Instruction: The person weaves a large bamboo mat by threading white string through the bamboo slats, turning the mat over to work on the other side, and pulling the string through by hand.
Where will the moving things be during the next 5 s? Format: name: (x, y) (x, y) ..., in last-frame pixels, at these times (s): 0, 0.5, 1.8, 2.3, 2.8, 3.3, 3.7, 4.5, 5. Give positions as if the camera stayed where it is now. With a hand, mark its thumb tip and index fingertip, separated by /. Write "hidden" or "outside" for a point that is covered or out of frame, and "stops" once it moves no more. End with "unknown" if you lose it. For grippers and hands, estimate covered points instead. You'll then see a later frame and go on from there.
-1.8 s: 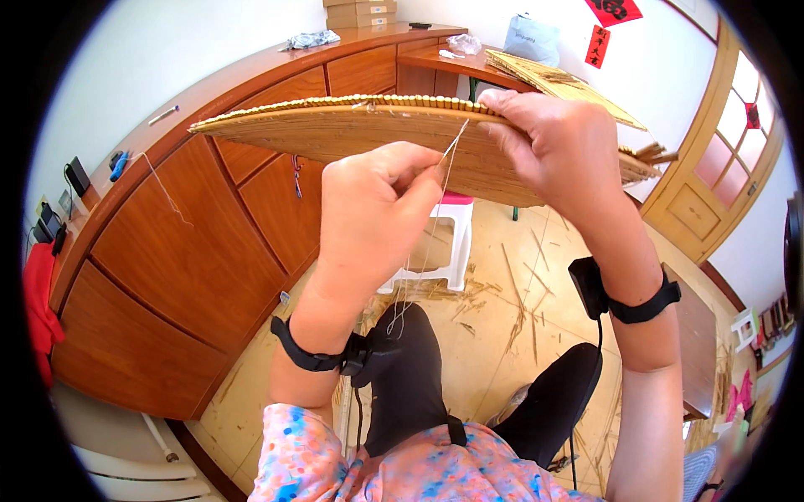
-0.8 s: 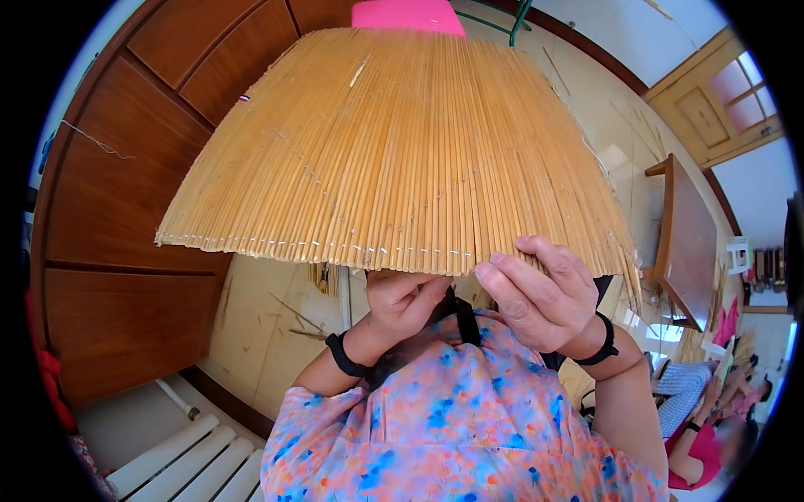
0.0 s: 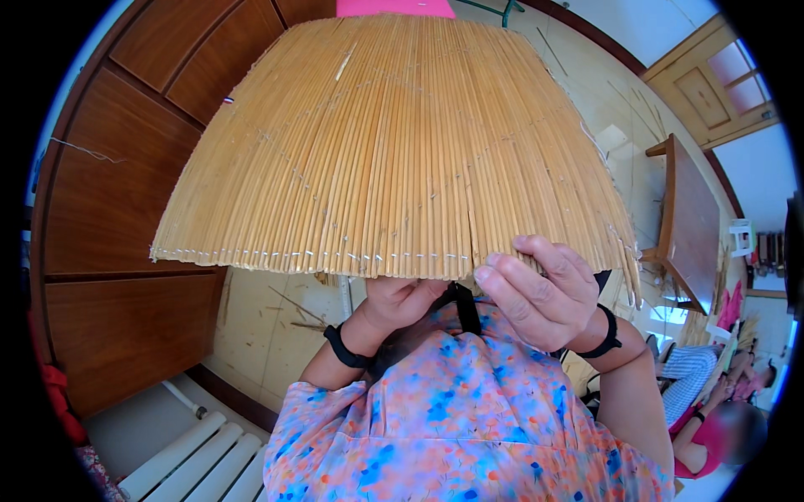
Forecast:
left hand: (441, 269)/(447, 253) (435, 276)/(449, 260) (428, 273)/(433, 258) (435, 276)/(441, 252) (433, 279)/(445, 257) (429, 285)/(446, 266) (417, 278)/(438, 263) (427, 269)/(438, 254) (431, 285)/(446, 267)

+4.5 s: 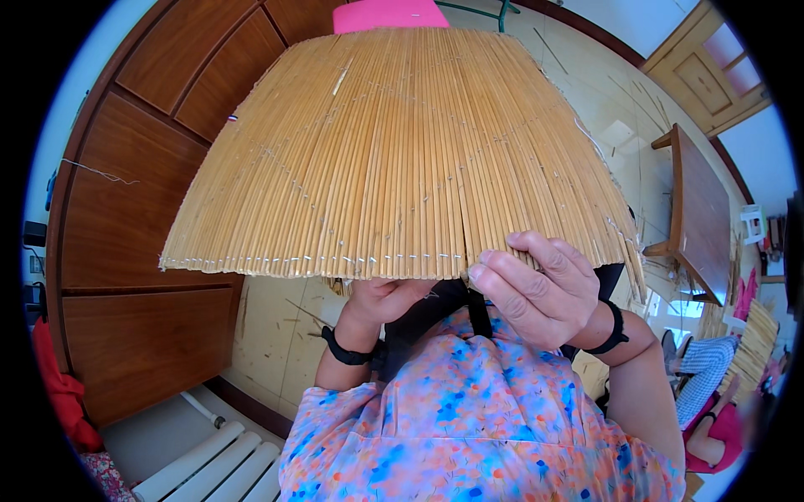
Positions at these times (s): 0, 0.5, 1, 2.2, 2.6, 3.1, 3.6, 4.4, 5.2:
large bamboo mat: (402, 144) (400, 144) (398, 144) (401, 145) (403, 149) (423, 157) (452, 146) stops
white string: hidden hidden hidden hidden hidden (438, 283) (458, 280) (439, 288) (483, 283)
left hand: (430, 274)/(439, 259) (434, 290)/(447, 272) (432, 279)/(437, 255) (423, 277)/(426, 260) (437, 273)/(441, 272) (377, 309)/(374, 291) (468, 256)/(467, 249) (455, 256)/(460, 249) (477, 233)/(489, 228)
right hand: (499, 288)/(481, 266) (494, 286)/(478, 264) (489, 287)/(476, 271) (489, 292)/(474, 270) (484, 298)/(471, 278) (480, 273)/(471, 263) (491, 276)/(490, 267) (454, 261)/(456, 274) (452, 259)/(453, 270)

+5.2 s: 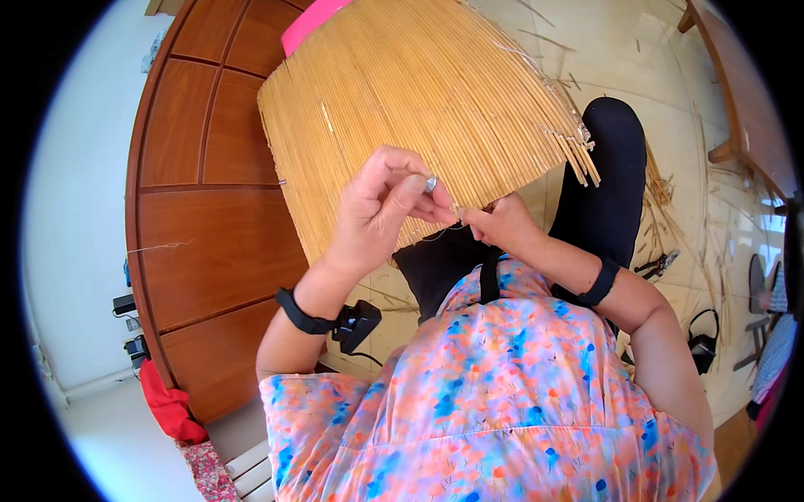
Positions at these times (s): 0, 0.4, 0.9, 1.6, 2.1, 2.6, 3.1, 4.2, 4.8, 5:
white string: (440, 230) (314, 177) (396, 217) (354, 150) (366, 157) (401, 163) (364, 156) (373, 164) (370, 160) (383, 174)
metal sewing needle: hidden hidden hidden hidden hidden hidden hidden (445, 203) (352, 173) (327, 167)
left hand: (418, 184)/(425, 175) (162, 153)/(168, 125) (349, 205)/(361, 184) (191, 116)/(199, 99) (396, 184)/(397, 174) (383, 163)/(385, 157) (393, 184)/(400, 161) (441, 220)/(444, 225) (416, 204)/(422, 201) (325, 159)/(327, 149)

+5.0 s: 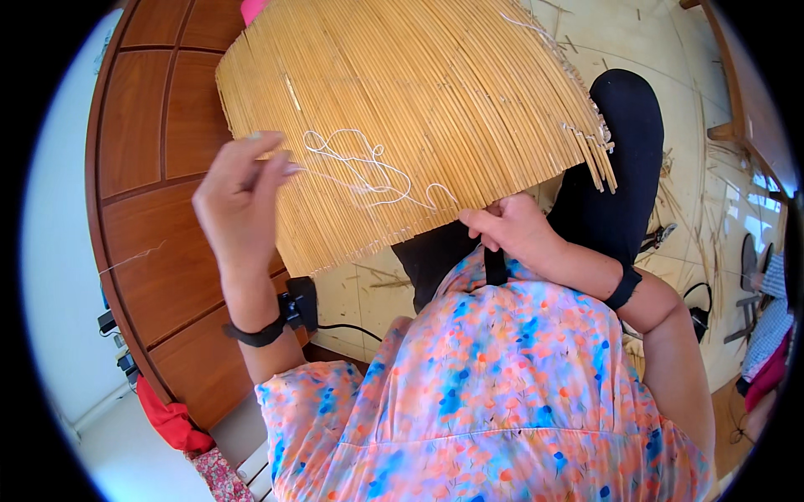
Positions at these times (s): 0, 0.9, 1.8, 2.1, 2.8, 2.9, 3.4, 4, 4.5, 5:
large bamboo mat: (396, 94) (403, 101) (405, 101) (404, 102) (401, 98) (398, 95) (385, 93) (118, 111) (89, 120) (82, 129)
metal sewing needle: (295, 168) (444, 208) (445, 207) hidden hidden hidden hidden (120, 43) hidden hidden
left hand: (291, 159)/(292, 147) (410, 218)/(424, 201) (402, 226)/(426, 203) (421, 227)/(431, 213) (450, 217)/(447, 212) (457, 209)/(451, 203) (396, 220)/(374, 194) (84, 167)/(73, 157) unknown
right hand: (460, 216)/(463, 222) (467, 208)/(466, 197) (467, 209)/(470, 199) (467, 206)/(470, 190) (466, 207)/(473, 188) (467, 203)/(473, 184) (495, 173)/(472, 178) unknown

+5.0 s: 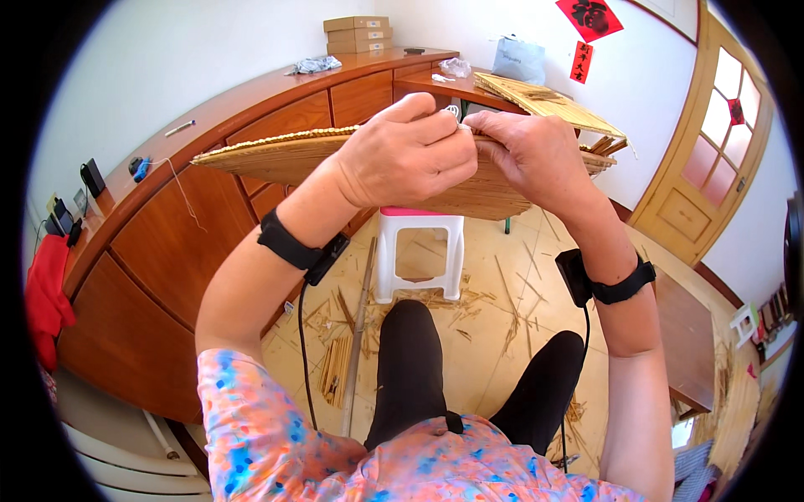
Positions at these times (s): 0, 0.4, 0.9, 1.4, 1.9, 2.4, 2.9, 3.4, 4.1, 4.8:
large bamboo mat: (421, 166) (422, 170) (416, 155) (409, 172) (389, 236) (400, 254) (404, 262) (395, 195) (401, 156) (404, 148)
white string: (452, 113) (465, 153) (486, 200) (393, 254) (418, 303) (376, 377) (416, 357) (387, 308) (421, 259) (409, 262)
left hand: (448, 147)/(454, 148) (448, 175)/(460, 174) (482, 275)/(486, 277) (303, 399)/(305, 406) (410, 325)/(402, 288) (389, 396)/(383, 401) (414, 370)/(413, 372) (325, 358)/(333, 326) (425, 192)/(424, 196) (435, 158)/(435, 166)
right hand: (477, 141)/(473, 122) (475, 151)/(471, 131) (473, 138)/(473, 118) (478, 172)/(472, 152) (457, 291)/(447, 262) (462, 322)/(455, 299) (455, 339)/(444, 313) (463, 189)/(456, 176) (452, 136)/(449, 115) (458, 123)/(460, 108)

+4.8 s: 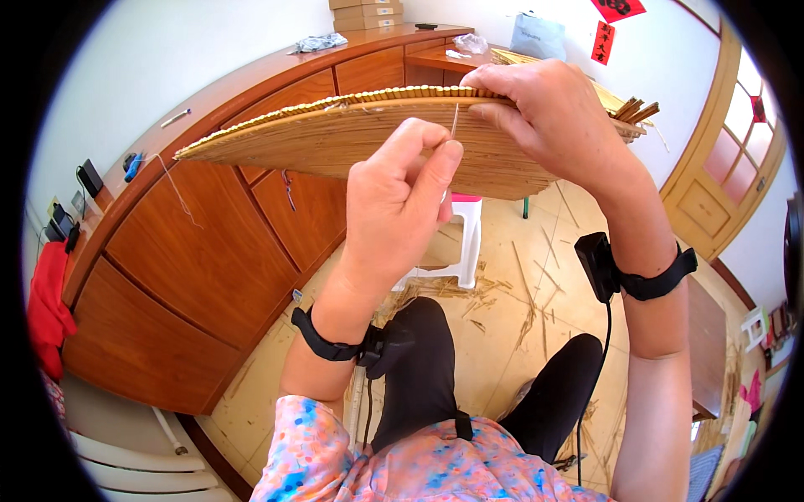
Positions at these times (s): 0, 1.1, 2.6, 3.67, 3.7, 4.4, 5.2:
large bamboo mat: (412, 136) (420, 129) (405, 281) (401, 288) (402, 287) (402, 281) (408, 280)
white string: (417, 279) (444, 229) hidden hidden hidden hidden hidden
left hand: (451, 149)/(450, 160) (437, 154)/(445, 135) (446, 388)/(447, 374) (442, 389)/(449, 380) (442, 388)/(449, 379) (439, 383)/(437, 383) (431, 387)/(437, 374)
right hand: (478, 106)/(481, 88) (478, 99)/(471, 76) (468, 384)/(455, 364) (463, 399)/(455, 378) (463, 398)/(455, 377) (464, 387)/(452, 364) (463, 386)/(452, 364)

